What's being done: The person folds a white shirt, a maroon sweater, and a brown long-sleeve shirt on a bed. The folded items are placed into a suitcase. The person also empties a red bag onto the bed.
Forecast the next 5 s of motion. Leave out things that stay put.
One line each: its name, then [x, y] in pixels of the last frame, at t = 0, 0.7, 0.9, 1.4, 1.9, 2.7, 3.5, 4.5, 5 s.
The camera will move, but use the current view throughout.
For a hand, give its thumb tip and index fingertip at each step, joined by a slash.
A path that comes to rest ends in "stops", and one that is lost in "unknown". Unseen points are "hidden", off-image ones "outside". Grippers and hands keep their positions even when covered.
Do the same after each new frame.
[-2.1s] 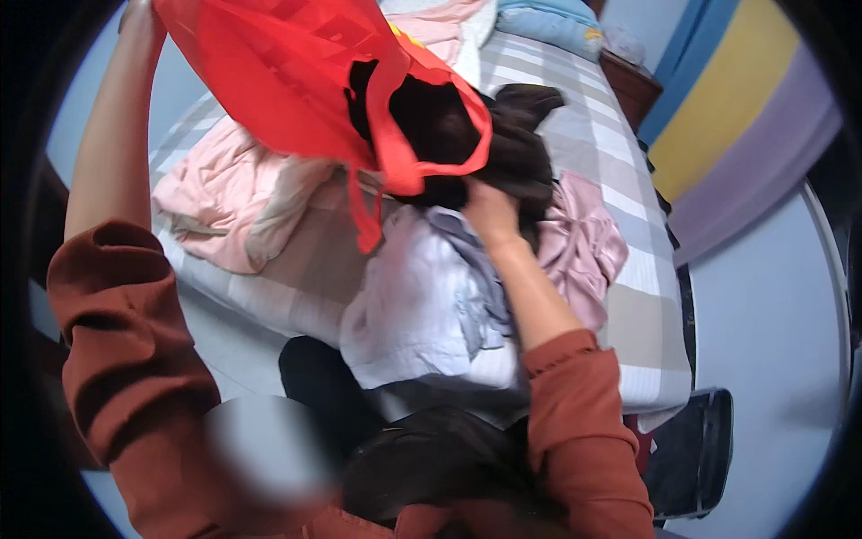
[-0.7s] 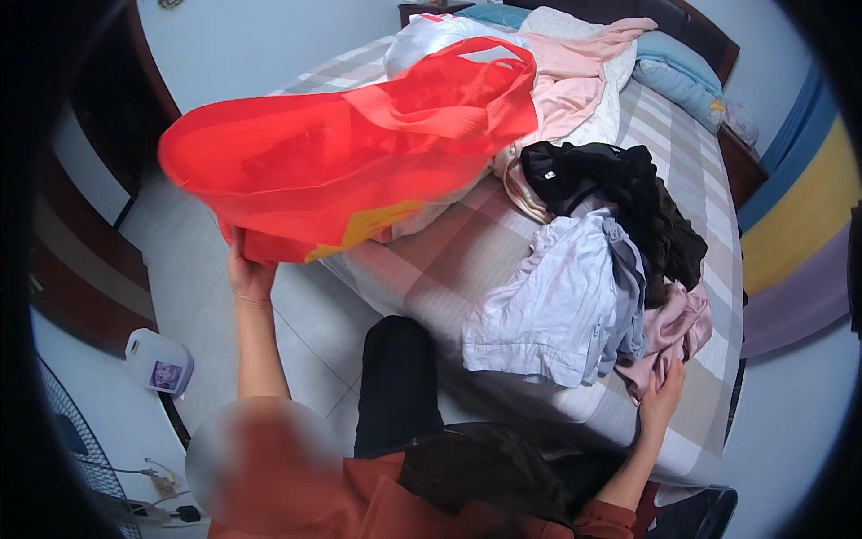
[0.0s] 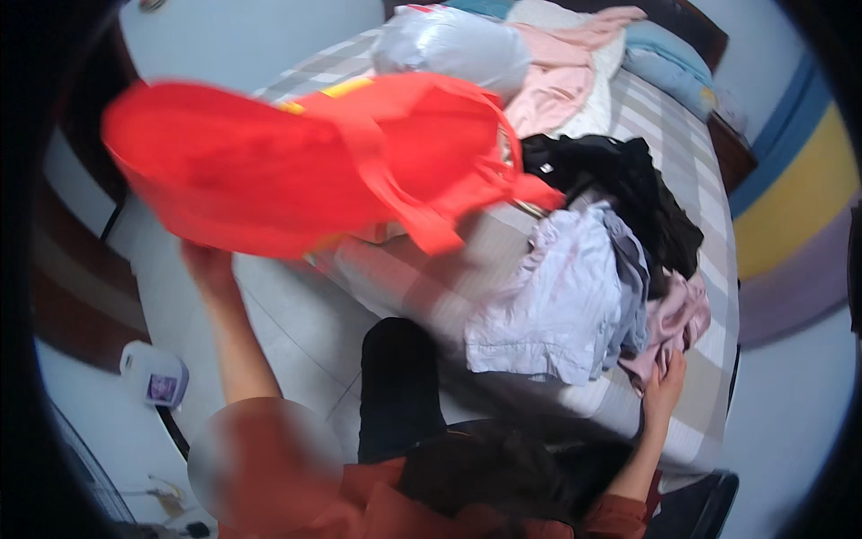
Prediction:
red tote bag: [310, 162] [355, 78] stops
brown long-sleeve shirt: [673, 232] [673, 232] [665, 225] [504, 178] [548, 189] [662, 343] [695, 326] [639, 342] [614, 353]
pink satin garment: [673, 321] [665, 326] [650, 301] [416, 228] [454, 224] stops
light blue garment: [559, 299] [559, 299] [585, 285] [373, 145] [402, 148] [386, 153] stops
black garment with straps: [593, 171] [593, 171] [577, 164] [500, 103] [526, 124] stops
left hand: [180, 231]/[189, 201] [439, 249]/[372, 180] [541, 335]/[573, 275] [379, 169]/[370, 145] [372, 178]/[368, 144] [575, 302]/[584, 280] [684, 114]/[696, 105] [599, 207]/[594, 217] [538, 324]/[543, 301]
right hand: [656, 367]/[672, 347] [682, 337]/[710, 331] [664, 261]/[678, 255] [424, 204]/[436, 185] [604, 214]/[611, 207] [785, 322]/[781, 306] [755, 348]/[764, 327] [733, 322]/[728, 337] [687, 395]/[681, 385]

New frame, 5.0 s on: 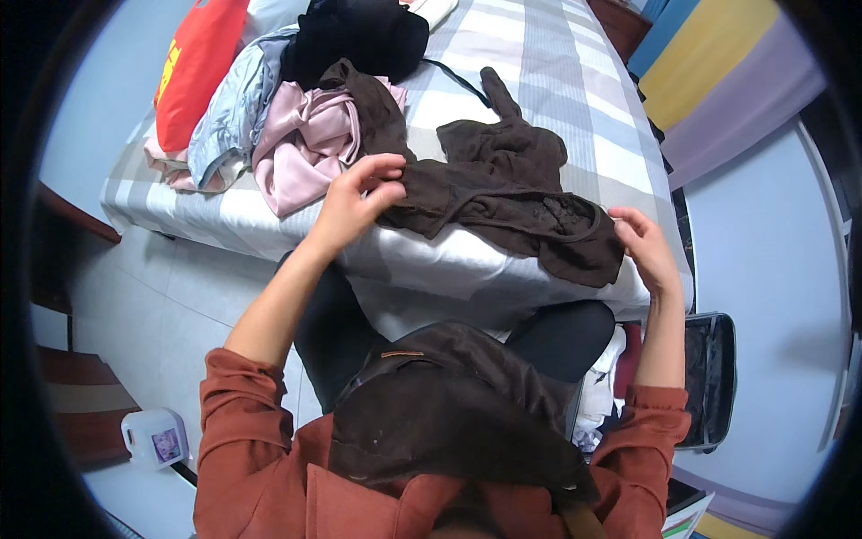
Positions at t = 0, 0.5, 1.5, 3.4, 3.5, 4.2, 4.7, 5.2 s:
brown long-sleeve shirt: [492, 189] [505, 193] [697, 120] [550, 140] [550, 140] [495, 198] [595, 179] [592, 179]
pink satin garment: [307, 141] [307, 141] [307, 141] [307, 141] [307, 141] [307, 141] [320, 109] [310, 114]
left hand: [401, 189]/[402, 168] [402, 212]/[404, 196] unknown
right hand: [615, 222]/[608, 217] [631, 232]/[624, 229] unknown

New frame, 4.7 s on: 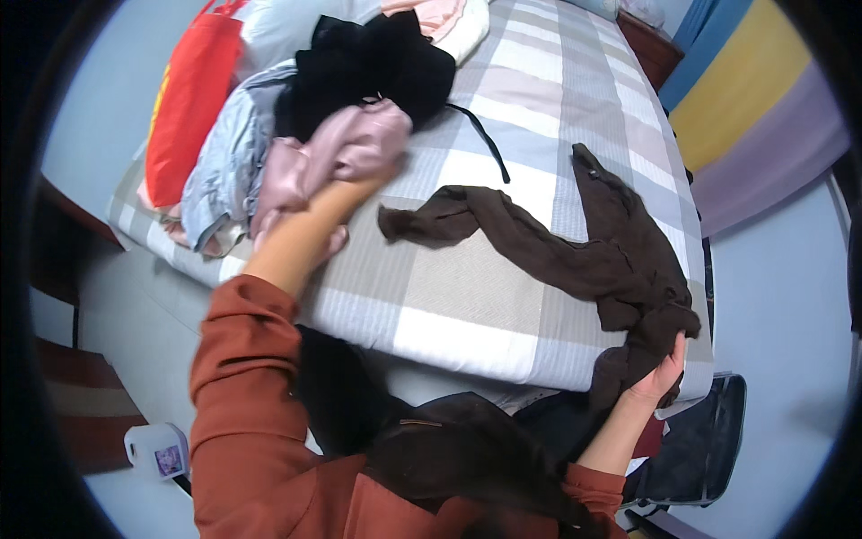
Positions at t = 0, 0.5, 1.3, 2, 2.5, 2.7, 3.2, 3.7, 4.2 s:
brown long-sleeve shirt: [633, 269] [632, 275] [522, 294] [466, 396] [332, 458] [338, 477] [347, 464] [467, 462] [547, 372]
pink satin garment: [330, 155] [315, 164] [307, 196] stops
left hand: [391, 157]/[392, 138] [363, 182]/[365, 167] [409, 372]/[416, 352] [266, 359]/[267, 344] [188, 435]/[188, 423] [209, 501]/[197, 481] [201, 423]/[208, 404] [161, 209]/[196, 161] [423, 214]/[434, 207]
right hand: [681, 332]/[673, 310] [680, 335]/[673, 311] [517, 368]/[503, 354] [462, 434]/[465, 433] [403, 450]/[400, 441] [404, 425]/[398, 403] [515, 404]/[512, 395] unknown

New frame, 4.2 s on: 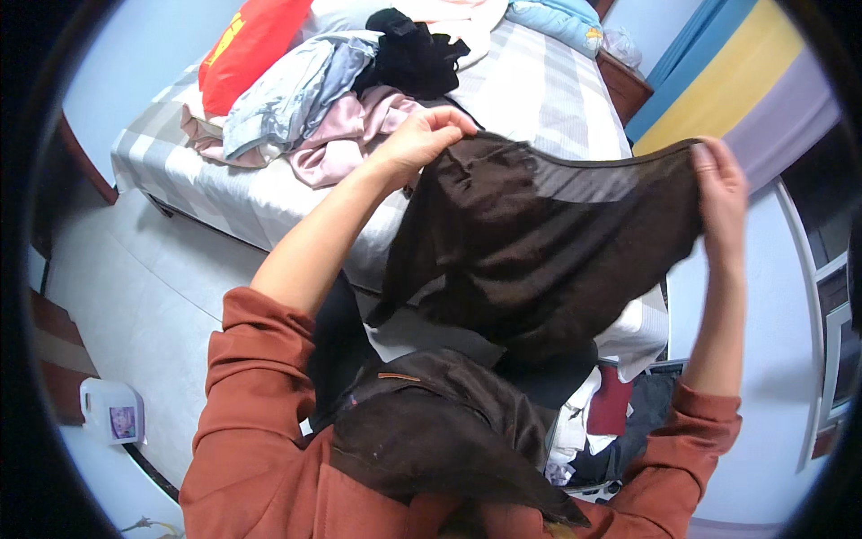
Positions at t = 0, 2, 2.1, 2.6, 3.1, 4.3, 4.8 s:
brown long-sleeve shirt: [539, 243] [579, 191] [563, 231] [642, 112] [557, 177] [553, 181] [554, 193]
right hand: [694, 146]/[683, 144] [820, 131]/[817, 121] [792, 131]/[791, 129] [752, 174]/[756, 169] [596, 303]/[605, 299] [623, 231]/[611, 217] [692, 281]/[688, 271]

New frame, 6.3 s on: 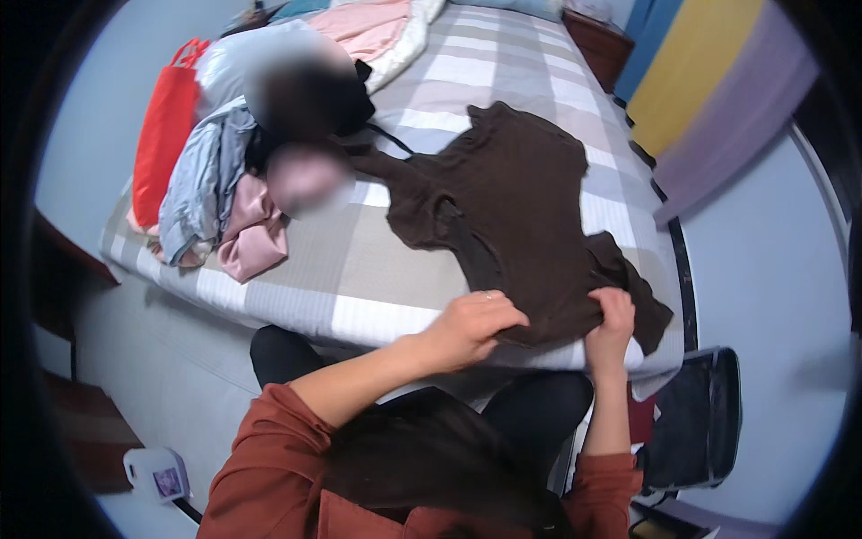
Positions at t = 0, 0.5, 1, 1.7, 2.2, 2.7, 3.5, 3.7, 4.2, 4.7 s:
brown long-sleeve shirt: [519, 209] [520, 238] [514, 232] [492, 220] [434, 253] [445, 249] [465, 240] [459, 245] [462, 230] [434, 282]
left hand: [498, 332]/[518, 321] [488, 382]/[500, 369] [437, 232]/[417, 201] [392, 173]/[392, 176] [302, 217]/[289, 191] [437, 178]/[437, 164] [441, 121]/[432, 116] [445, 130]/[440, 108] [452, 302]/[467, 275] [408, 363]/[414, 354]
right hand: [603, 314]/[597, 298] [711, 369]/[715, 354] [553, 385]/[564, 343] [551, 360]/[556, 352] [422, 415]/[416, 400] [551, 235]/[561, 240] [575, 223]/[585, 226] [573, 219]/[581, 223] [624, 256]/[639, 240] [694, 355]/[683, 350]

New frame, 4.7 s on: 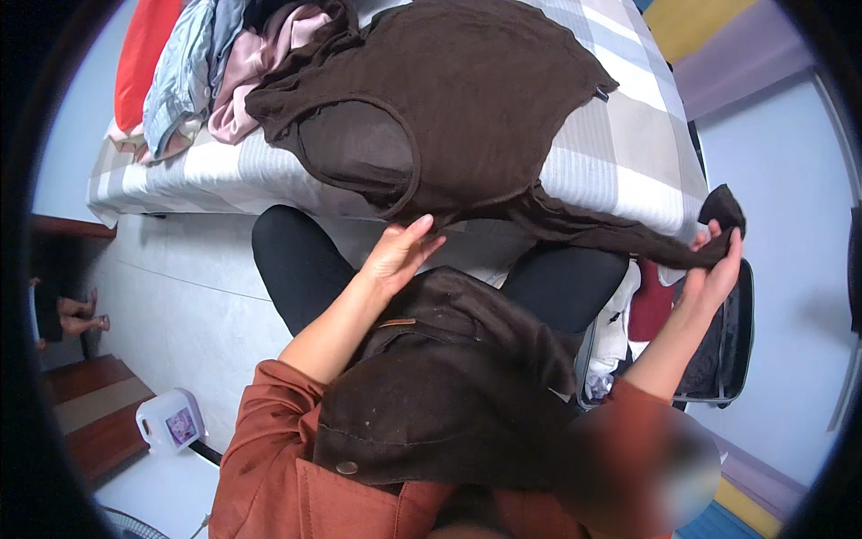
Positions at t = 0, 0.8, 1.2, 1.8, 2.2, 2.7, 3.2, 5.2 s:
brown long-sleeve shirt: [465, 101] [477, 127] [468, 130] [465, 131] [468, 132] [468, 126] [462, 125] [498, 130]
left hand: [428, 215]/[432, 210] [404, 224]/[415, 215] [414, 230]/[417, 212] [416, 240]/[420, 221] [417, 242]/[420, 224] [417, 238]/[421, 226] [407, 227]/[415, 217] [514, 266]/[526, 255]
right hand: [731, 231]/[719, 226] [656, 321]/[660, 317] [581, 262]/[585, 253] [570, 253]/[578, 240] [573, 256]/[578, 250] [596, 249]/[597, 245] [592, 261]/[594, 250] [644, 335]/[651, 325]

